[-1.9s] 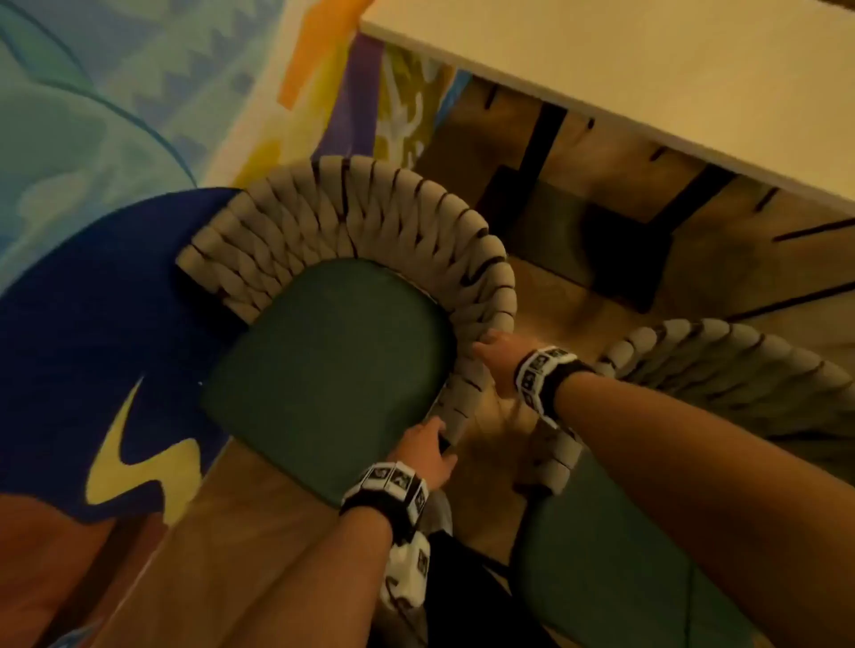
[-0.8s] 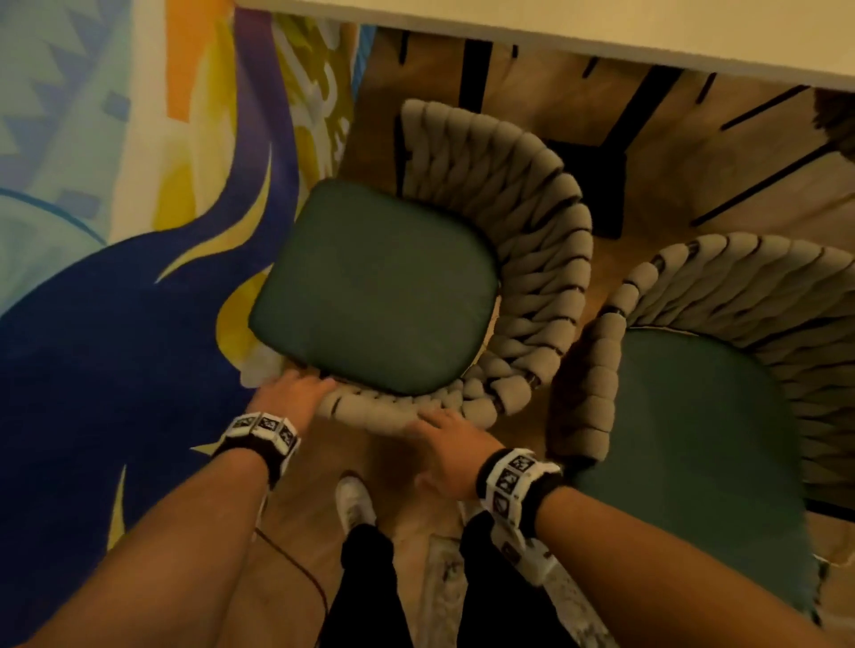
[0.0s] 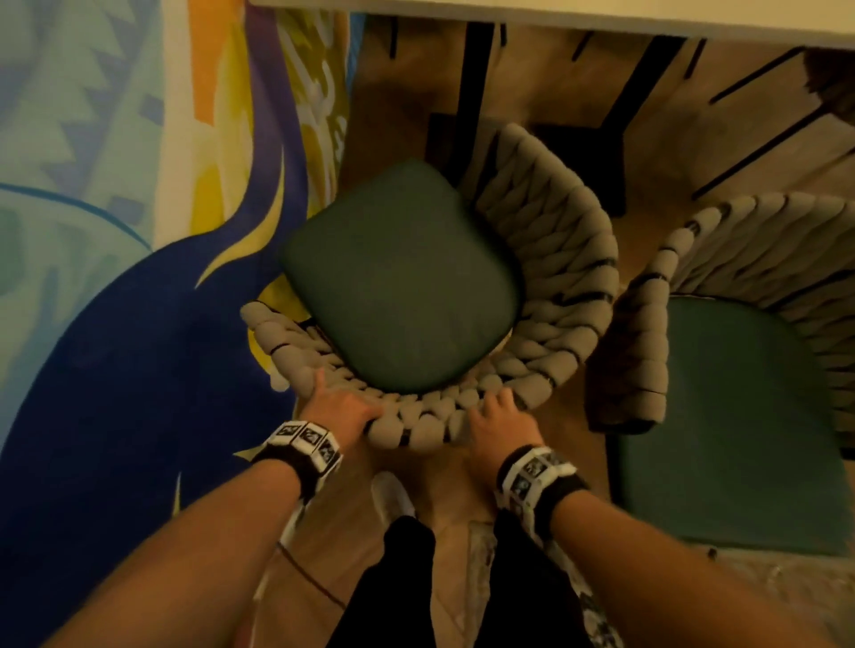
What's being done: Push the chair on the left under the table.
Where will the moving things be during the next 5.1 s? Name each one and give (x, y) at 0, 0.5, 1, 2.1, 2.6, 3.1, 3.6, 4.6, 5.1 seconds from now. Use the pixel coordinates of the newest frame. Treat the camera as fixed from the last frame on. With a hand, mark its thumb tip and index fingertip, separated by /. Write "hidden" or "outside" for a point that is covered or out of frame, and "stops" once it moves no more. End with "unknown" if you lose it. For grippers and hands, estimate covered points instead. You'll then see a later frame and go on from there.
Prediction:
woven-back chair with green seat: (427, 287) (416, 307) (416, 250) (419, 201) (407, 174) (494, 172) stops
woven-back chair with green seat: (735, 387) (735, 387) (735, 387) (735, 387) (769, 374) (744, 391) (763, 313) (821, 316) (795, 294)
left hand: (366, 422)/(377, 424) (322, 421)/(295, 411) (321, 329)/(308, 293) (338, 275)/(343, 255) (500, 259)/(501, 261) (668, 260)/(680, 269) (677, 258)/(686, 248) (774, 316)/(766, 309) (837, 375)/(819, 358)
right hand: (466, 440)/(471, 409) (514, 426)/(512, 397) (480, 362)/(499, 316) (491, 285)/(497, 256) (629, 333)/(644, 324) (636, 372)/(650, 346) (721, 366)/(723, 324) outside outside

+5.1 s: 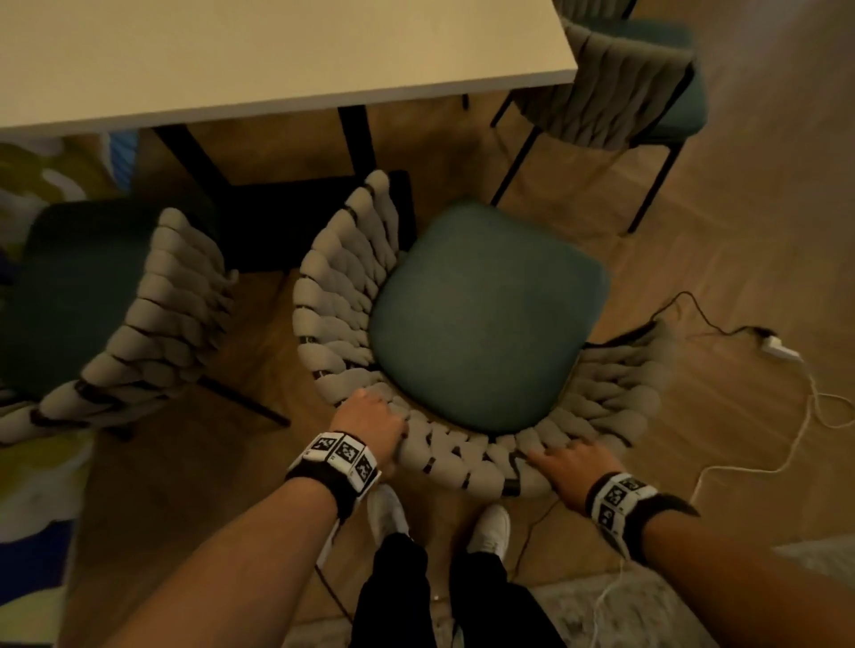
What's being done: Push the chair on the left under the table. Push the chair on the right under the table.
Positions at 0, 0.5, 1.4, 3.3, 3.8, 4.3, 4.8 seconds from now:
woven-back chair with green seat: (474, 334) (447, 337) (390, 281) (566, 123) stops
woven-back chair with green seat: (615, 87) (615, 87) (615, 87) (615, 87) (595, 51) (615, 36) (647, 11)
left hand: (397, 455)/(402, 432) (426, 463)/(394, 440) (295, 380)/(263, 378) (617, 137)/(615, 140) (619, 35)/(586, 39) (669, 39)/(642, 45) outside/(743, 6)
right hand: (548, 471)/(525, 447) (598, 396)/(587, 360) (502, 342)/(511, 344) (811, 139)/(798, 153) (658, 40)/(651, 41) (715, 34)/(697, 36) outside

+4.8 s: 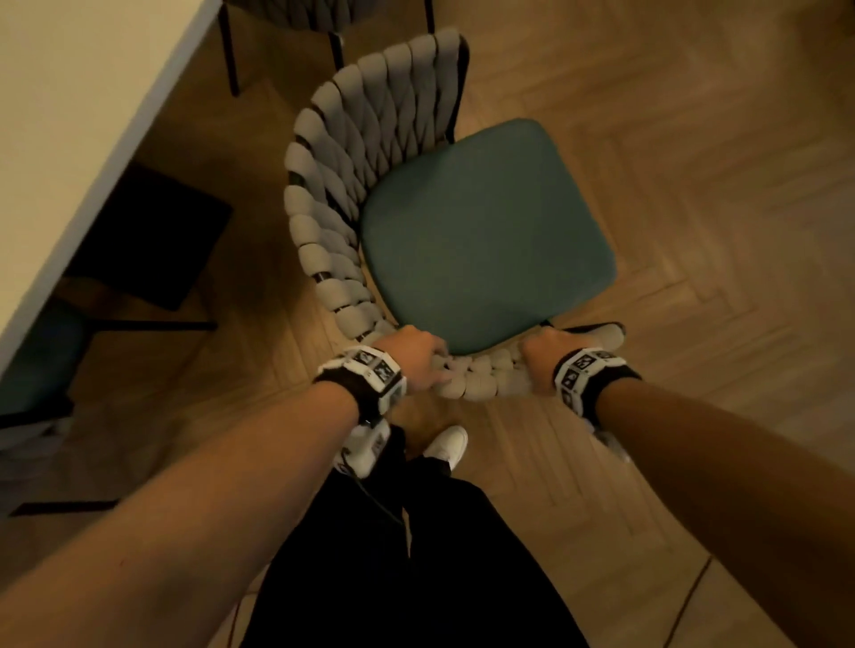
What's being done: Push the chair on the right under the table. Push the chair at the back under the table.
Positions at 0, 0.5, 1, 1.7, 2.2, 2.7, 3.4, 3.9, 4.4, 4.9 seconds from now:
woven-back chair with green seat: (454, 234) (451, 235) (454, 236) (413, 295) (386, 293) (309, 290) outside stops
woven-back chair with grey seat: (314, 13) (314, 13) (314, 13) (314, 13) (314, 13) (314, 13) (314, 13) (314, 13) (314, 13) outside
left hand: (449, 377)/(443, 358) (317, 277)/(335, 270) (457, 379)/(440, 366) (449, 423)/(406, 457) (456, 409)/(423, 447) (368, 395)/(349, 419) (376, 387)/(389, 395) (467, 204)/(459, 215) (413, 13)/(415, 34) outside
right hand: (533, 376)/(530, 364) (427, 394)/(420, 351) (580, 341)/(555, 327) (576, 233)/(578, 200) (524, 219)/(518, 200) (434, 207)/(425, 165) (485, 182)/(478, 190) (611, 71)/(613, 87) outside outside

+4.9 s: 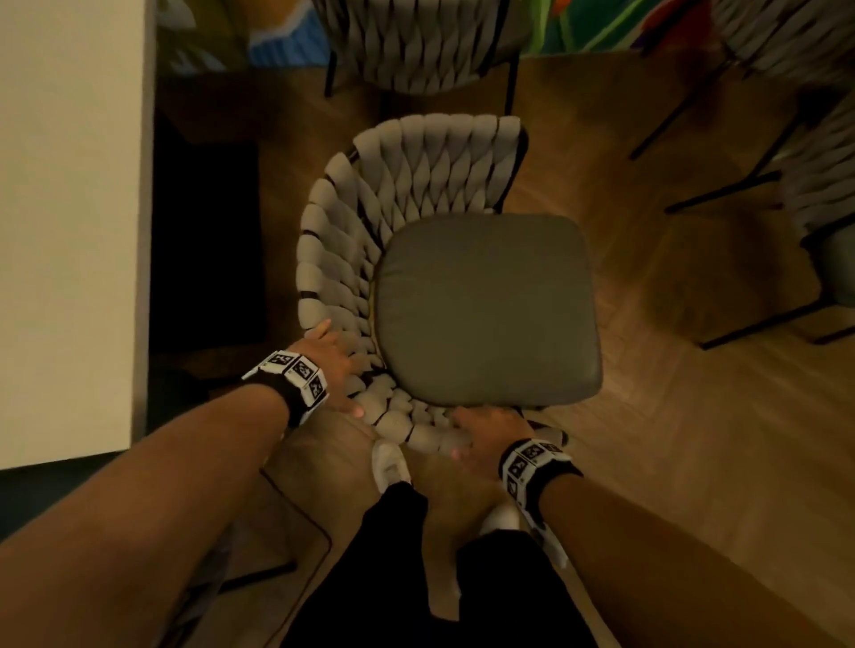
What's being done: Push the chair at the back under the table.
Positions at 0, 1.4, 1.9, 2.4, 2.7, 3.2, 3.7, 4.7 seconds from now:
woven-back chair with grey seat: (454, 297) (506, 275) (471, 254) (428, 254) (407, 259) (386, 247) (394, 235) (340, 240)
left hand: (365, 411)/(359, 363) (397, 341)/(419, 321) (444, 368)/(445, 352) (516, 357)/(498, 352) (531, 330)/(512, 329) (544, 244)/(520, 251) (522, 248)/(511, 301) (453, 264)/(439, 293)
right hand: (457, 452)/(455, 419) (569, 415)/(549, 388) (607, 339)/(571, 323) (586, 231)/(575, 237) (549, 184)/(545, 194) (497, 106)/(491, 122) (496, 79)/(473, 77) (437, 95)/(433, 92)

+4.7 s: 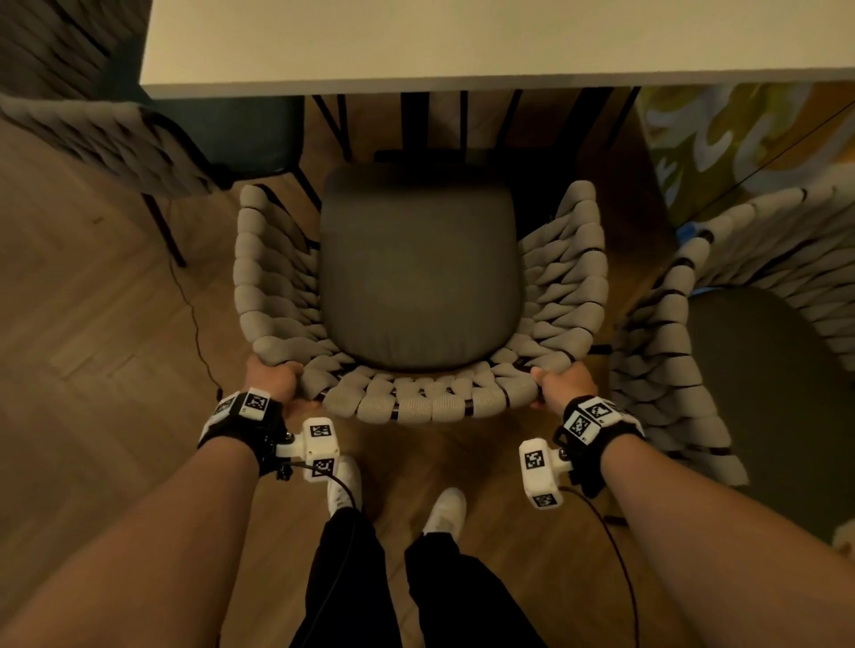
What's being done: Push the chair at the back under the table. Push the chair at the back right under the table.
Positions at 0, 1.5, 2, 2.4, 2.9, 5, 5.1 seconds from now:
woven-back chair with grey seat: (761, 381) (830, 374) (815, 422) (789, 441) (829, 488) (774, 333) (793, 314)
left hand: (300, 369)/(279, 354) (678, 329)/(687, 319) (660, 441)/(668, 406) (729, 595)/(700, 544) (710, 551)/(701, 516) unknown
right hand: (532, 372)/(546, 371) (705, 455)/(701, 409) (734, 555)/(717, 495) (845, 631)/(798, 580) outside outside outside

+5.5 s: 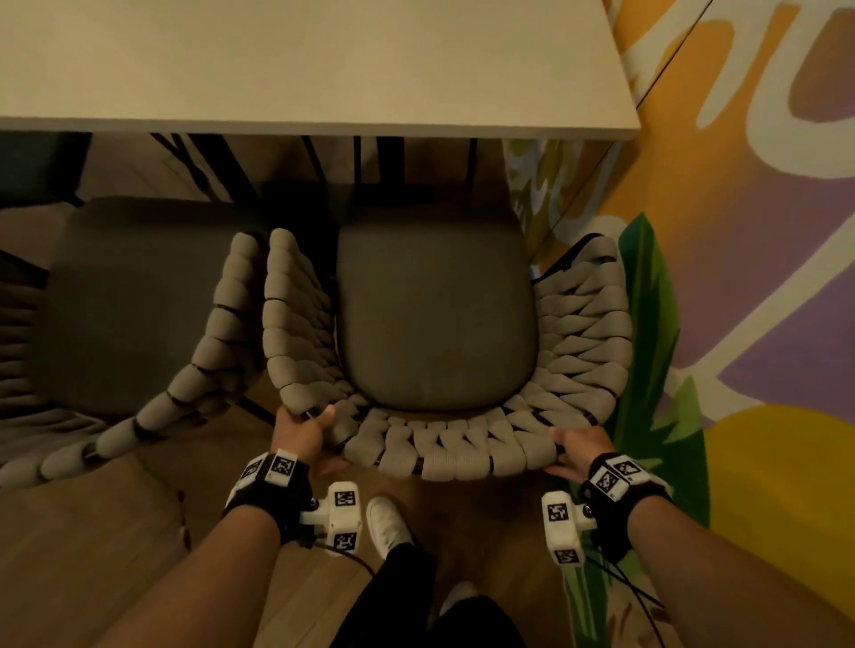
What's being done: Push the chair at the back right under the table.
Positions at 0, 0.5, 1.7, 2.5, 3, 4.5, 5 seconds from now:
woven-back chair with grey seat: (441, 334) (442, 337) (458, 250) (464, 254) (462, 242) stops
left hand: (335, 407)/(313, 398) (352, 390)/(342, 407) (378, 281)/(377, 289) (379, 282)/(369, 294) (354, 297)/(361, 305) outside outside
right hand: (550, 435)/(550, 425) (561, 398)/(559, 409) (565, 279)/(570, 291) (571, 289)/(572, 298) (544, 308)/(547, 322) (100, 416)/(126, 419) (109, 426)/(135, 416)

